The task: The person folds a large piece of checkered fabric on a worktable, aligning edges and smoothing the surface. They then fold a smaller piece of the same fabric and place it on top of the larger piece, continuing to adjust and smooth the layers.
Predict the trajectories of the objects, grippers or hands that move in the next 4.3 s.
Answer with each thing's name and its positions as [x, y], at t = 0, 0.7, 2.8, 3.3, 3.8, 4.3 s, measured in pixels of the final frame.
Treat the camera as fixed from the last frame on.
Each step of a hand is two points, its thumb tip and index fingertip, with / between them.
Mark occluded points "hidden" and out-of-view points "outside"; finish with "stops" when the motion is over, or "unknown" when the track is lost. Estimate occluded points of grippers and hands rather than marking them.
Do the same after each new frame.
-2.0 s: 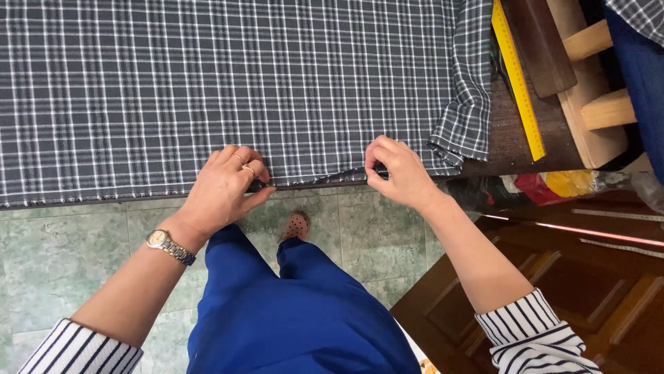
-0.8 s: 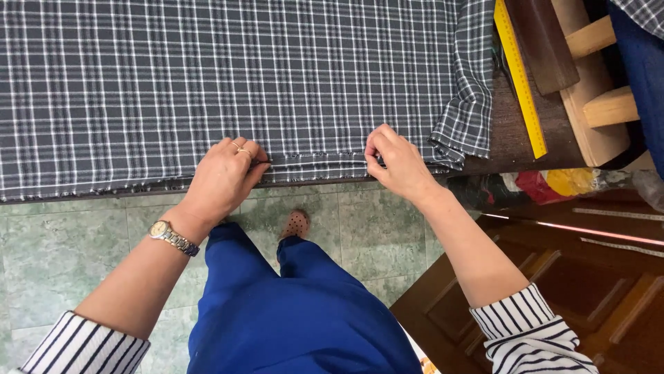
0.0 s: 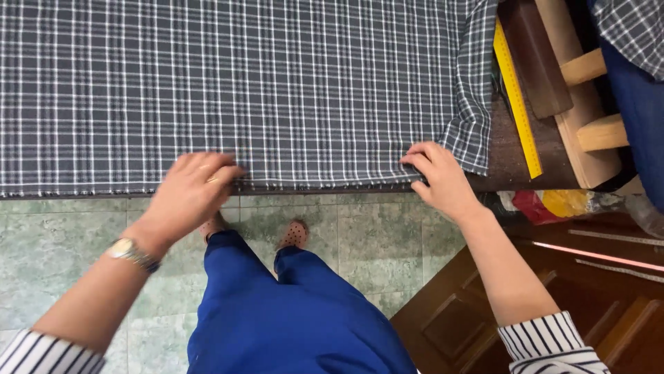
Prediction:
large grey checkered fabric: [247, 85] [218, 47] [239, 72] stops
left hand: [228, 187]/[235, 173] [1, 196]/outside unknown
right hand: [415, 179]/[406, 164] [442, 188]/[416, 150] [392, 111]/[391, 103] [379, 121]/[374, 111] [411, 122]/[407, 112] [366, 191]/[365, 168]

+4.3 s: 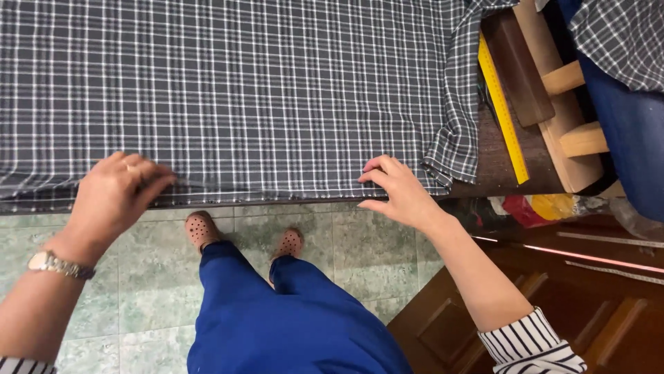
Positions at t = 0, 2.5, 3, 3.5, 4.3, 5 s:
large grey checkered fabric: [237, 93] [239, 96] [236, 93] [232, 93] [214, 88] [216, 97]
right hand: [361, 206]/[360, 184] [372, 133]/[371, 118] [365, 155]/[361, 142] [385, 165]/[380, 151] [365, 194]/[365, 185] [366, 190]/[363, 187]

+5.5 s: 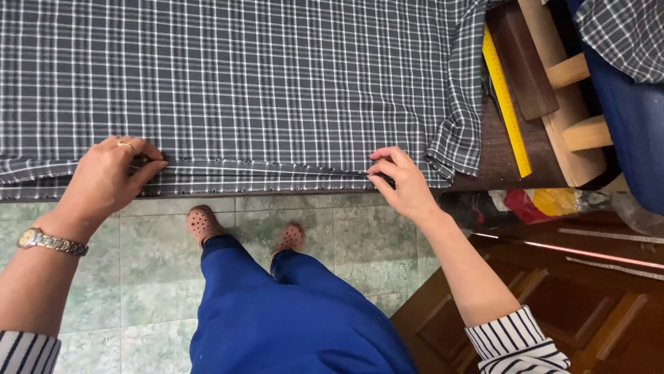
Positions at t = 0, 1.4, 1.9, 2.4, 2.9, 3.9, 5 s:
large grey checkered fabric: [239, 85] [219, 81] [223, 86] [229, 88] [229, 87] [236, 86] [212, 74]
left hand: [160, 166]/[156, 161] [160, 170]/[156, 162] [143, 186]/[143, 181] [195, 171]/[205, 159] [221, 142]/[245, 121] [233, 165]/[258, 162] [168, 153]/[191, 147]
right hand: [373, 177]/[369, 176] [370, 179]/[370, 176] [372, 187]/[366, 177] [367, 153]/[351, 149] [351, 120]/[336, 119] [352, 161]/[338, 165] [332, 155]/[320, 154]

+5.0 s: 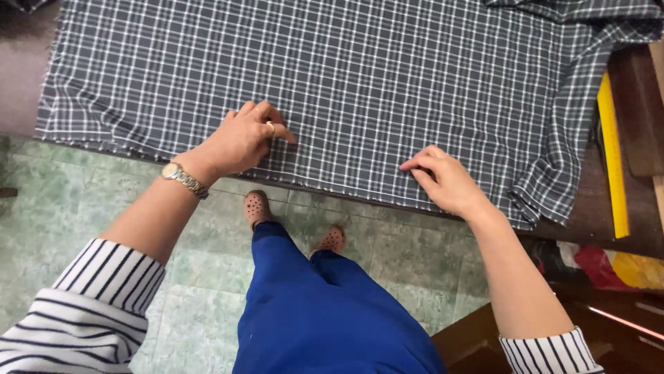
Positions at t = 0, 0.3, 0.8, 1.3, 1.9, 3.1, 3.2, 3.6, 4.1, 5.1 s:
large grey checkered fabric: [322, 81] [317, 82] [314, 80] [302, 68] [269, 40] [214, 36] [210, 34] [213, 32] [202, 25] [186, 10]
left hand: [265, 145]/[286, 143] [260, 146]/[279, 145] [214, 135]/[233, 134] [162, 124]/[189, 125] [127, 121]/[141, 124] [64, 118]/[72, 122] [57, 114]/[66, 118] [38, 114]/[41, 119] [39, 119]/[44, 125] [31, 141]/[24, 127]
right hand: [415, 175]/[403, 172] [415, 173]/[403, 171] [414, 174]/[402, 170] [408, 167]/[399, 167] [216, 136]/[207, 135] [137, 125]/[132, 125] [139, 118]/[134, 121] [139, 123]/[137, 124] [140, 124]/[137, 126] [122, 133]/[121, 133]

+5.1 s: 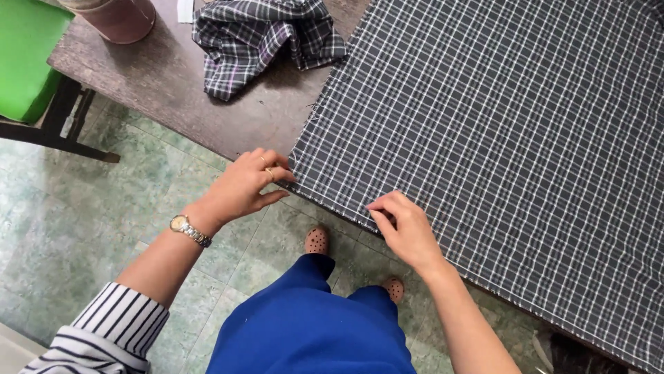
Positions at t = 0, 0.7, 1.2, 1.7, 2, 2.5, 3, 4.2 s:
large grey checkered fabric: [498, 145] [499, 152] [508, 170] [505, 166] stops
left hand: [286, 195]/[287, 182] [293, 189]/[297, 186] [295, 184]/[290, 183] [295, 190]/[291, 183] [294, 187]/[290, 185] [291, 174]/[289, 173] [299, 169]/[301, 170] [307, 172]/[309, 166]
right hand: [373, 214]/[368, 211] [380, 211]/[377, 209] [432, 243]/[429, 240] [419, 246]/[418, 239] [420, 245]/[419, 239] [404, 247]/[413, 233] [433, 241]/[442, 239] [434, 240]/[444, 239]

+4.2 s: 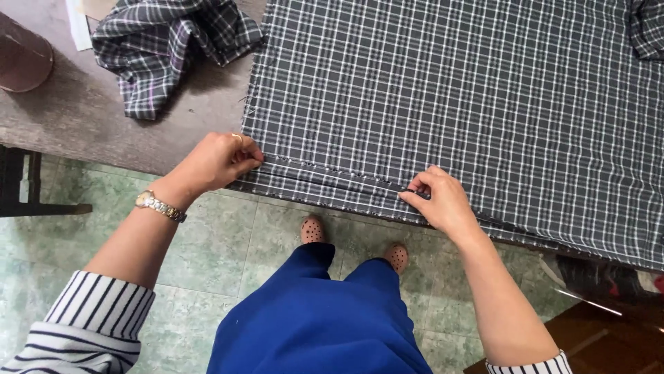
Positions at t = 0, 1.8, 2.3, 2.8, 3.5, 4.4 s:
large grey checkered fabric: [448, 104] [464, 121] [489, 134] [525, 147] [534, 150] [525, 147]
right hand: [403, 198]/[413, 195] [594, 233]/[602, 229] [595, 233]/[606, 230] [641, 267]/[642, 256] [649, 276]/[657, 262] [640, 272]/[649, 257]

